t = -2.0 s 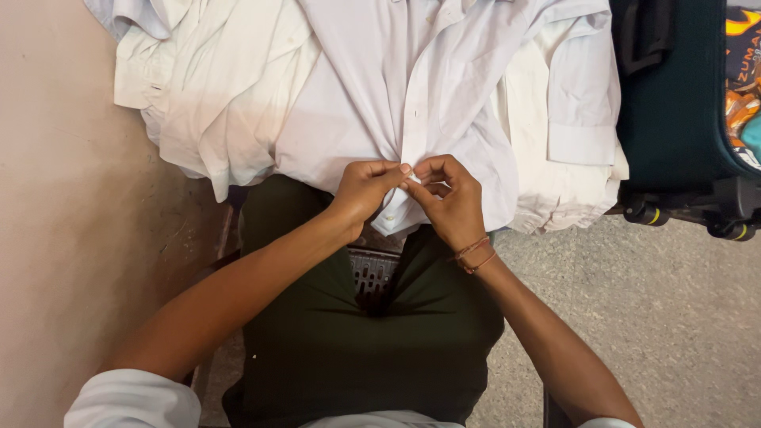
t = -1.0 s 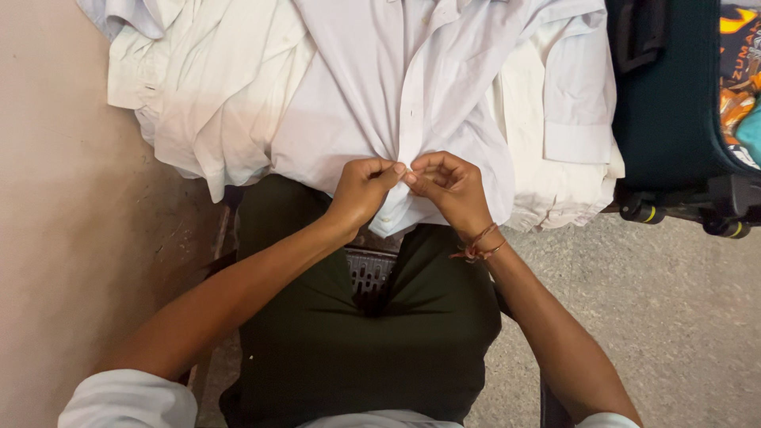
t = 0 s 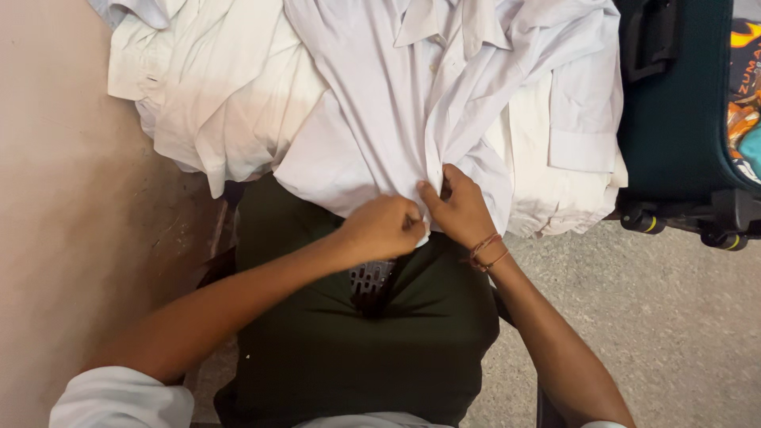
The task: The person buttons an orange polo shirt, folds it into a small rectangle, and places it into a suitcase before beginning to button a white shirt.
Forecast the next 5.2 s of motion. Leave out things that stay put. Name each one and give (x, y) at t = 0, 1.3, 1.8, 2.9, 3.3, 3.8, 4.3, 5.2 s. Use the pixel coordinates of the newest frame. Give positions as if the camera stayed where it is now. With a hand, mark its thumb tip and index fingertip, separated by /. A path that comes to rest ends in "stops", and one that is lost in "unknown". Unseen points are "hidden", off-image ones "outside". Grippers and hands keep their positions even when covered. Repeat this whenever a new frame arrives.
left hand: (422, 226)/(411, 231) (404, 166)/(404, 150) (402, 159)/(397, 148) (405, 170)/(391, 146) (404, 167)/(392, 150) (406, 167)/(392, 152) (405, 166)/(390, 154) (406, 168)/(397, 156)
right hand: (417, 185)/(435, 188) (406, 181)/(420, 163) (423, 175)/(425, 164) (416, 172)/(423, 158) (418, 172)/(419, 158) (420, 169)/(415, 163) (420, 170)/(415, 164) (410, 182)/(417, 165)

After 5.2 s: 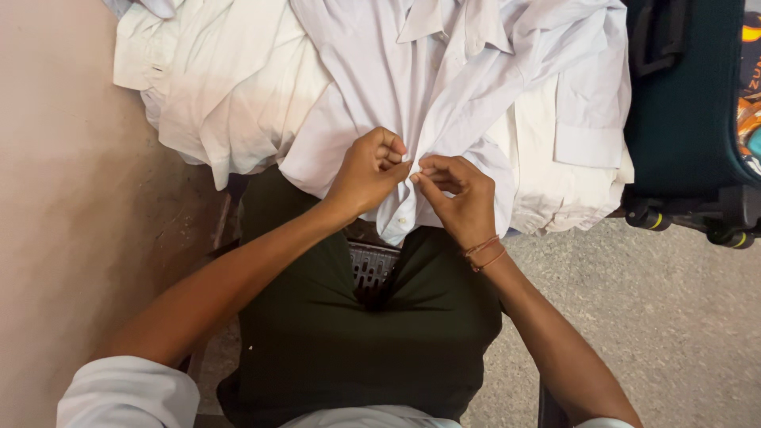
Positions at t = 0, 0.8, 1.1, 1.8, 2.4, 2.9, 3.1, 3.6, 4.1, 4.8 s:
pale lavender-white dress shirt: (411, 124) (414, 128) (414, 128) (415, 140) stops
left hand: (411, 165)/(403, 152) (412, 170)/(401, 153) (415, 182)/(411, 161) (422, 205)/(405, 195) (412, 168)/(402, 169) (412, 161)/(400, 141) (418, 162)/(412, 141) (417, 160)/(410, 138) (416, 161)/(409, 140) (417, 166)/(413, 152)
right hand: (416, 179)/(423, 162) (419, 178)/(422, 168) (425, 168)/(430, 158) (425, 180)/(435, 193) (427, 173)/(440, 171) (434, 168)/(444, 168) (428, 170)/(437, 170) (425, 170)/(430, 166) (430, 169)/(426, 166) (420, 176)/(427, 168)

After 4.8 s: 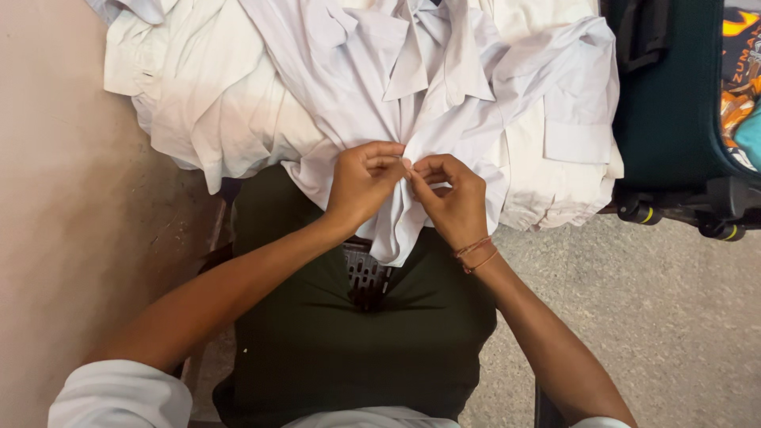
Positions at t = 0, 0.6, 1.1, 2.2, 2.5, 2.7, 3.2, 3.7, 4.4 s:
pale lavender-white dress shirt: (410, 136) (410, 137) (401, 151) (408, 146) (411, 143) (410, 139) stops
left hand: (409, 165)/(405, 151) (408, 167)/(405, 152) (425, 226)/(425, 213) (394, 140)/(396, 150) (399, 139)/(407, 143) (407, 150)/(411, 160) (407, 147)/(395, 143) (413, 153)/(408, 158) (411, 156)/(403, 160)
right hand: (412, 175)/(418, 167) (421, 172)/(416, 175) (420, 175)/(439, 186) (449, 147)/(455, 154) (433, 157)/(446, 163) (424, 166)/(433, 171) (420, 168)/(431, 172) (417, 170)/(426, 170) (413, 174)/(419, 171)

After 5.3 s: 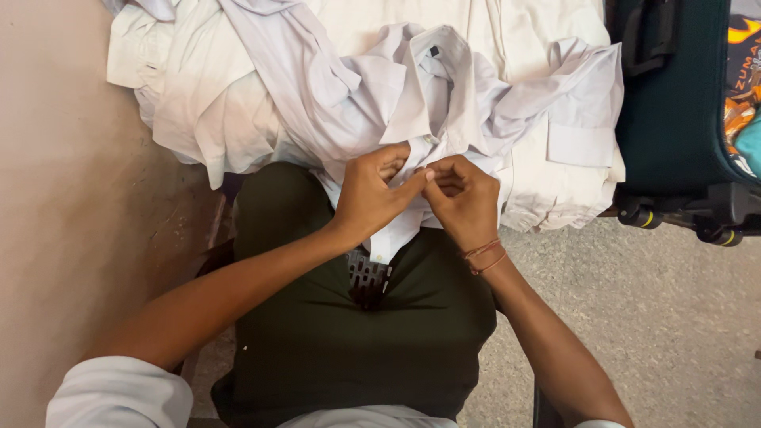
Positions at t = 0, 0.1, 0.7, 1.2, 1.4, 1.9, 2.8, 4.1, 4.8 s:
left hand: (426, 171)/(408, 171) (425, 169)/(409, 172) (418, 157)/(414, 168) (418, 159)/(411, 168) (422, 159)/(419, 164) (421, 160)/(418, 155) (422, 161)/(417, 149) (403, 154)/(376, 107) (417, 133)/(411, 121)
right hand: (424, 172)/(429, 171) (421, 175)/(427, 173) (419, 173)/(428, 164) (420, 174)/(429, 164) (420, 174)/(429, 165) (430, 167)/(431, 162) (430, 165)/(432, 161) (458, 155)/(465, 148) (455, 156)/(461, 150)

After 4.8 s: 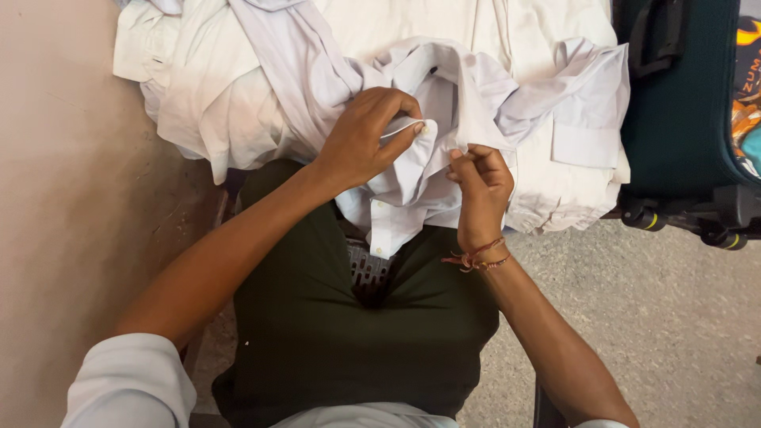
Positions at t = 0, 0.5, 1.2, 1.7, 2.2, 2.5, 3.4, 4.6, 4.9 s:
pale lavender-white dress shirt: (428, 137) (428, 129) (428, 131) (425, 131) (426, 128) (430, 124) (426, 120) stops
left hand: (417, 132)/(412, 119) (433, 151)/(426, 139) (422, 163)/(425, 145) (423, 165)/(423, 148) (418, 165)/(437, 137) (421, 168)/(433, 132) (423, 172)/(447, 133) (419, 155)/(422, 129) (421, 161)/(426, 134)
right hand: (455, 155)/(461, 148) (444, 153)/(447, 144) (443, 152)/(446, 152) (445, 157)/(454, 148) (435, 168)/(444, 155) (430, 172)/(441, 158) (434, 169)/(435, 159) (432, 163)/(433, 147) (429, 166)/(430, 150)

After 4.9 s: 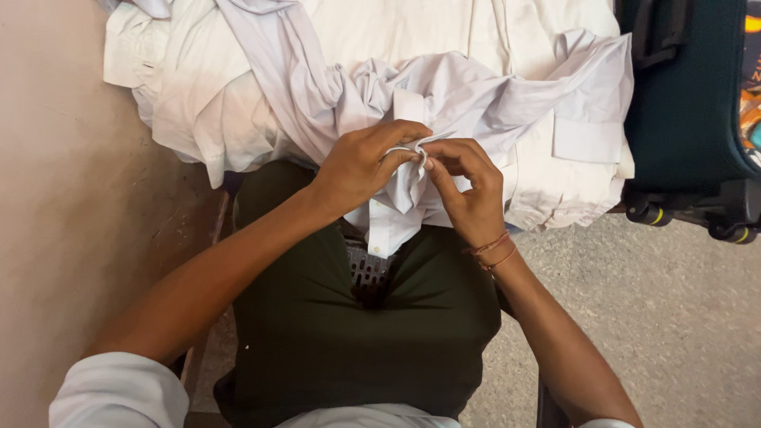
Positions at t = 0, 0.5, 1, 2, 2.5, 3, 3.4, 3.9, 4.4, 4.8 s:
pale lavender-white dress shirt: (421, 119) (418, 131) (413, 131) (430, 145) (423, 59) outside (437, 7) outside outside outside
left hand: (419, 158)/(424, 130) (395, 113)/(407, 101) (376, 153)/(353, 111) (407, 17)/(405, 5) unknown
right hand: (426, 162)/(428, 146) (500, 138)/(506, 132) (427, 170)/(441, 139) (479, 114)/(482, 88) unknown

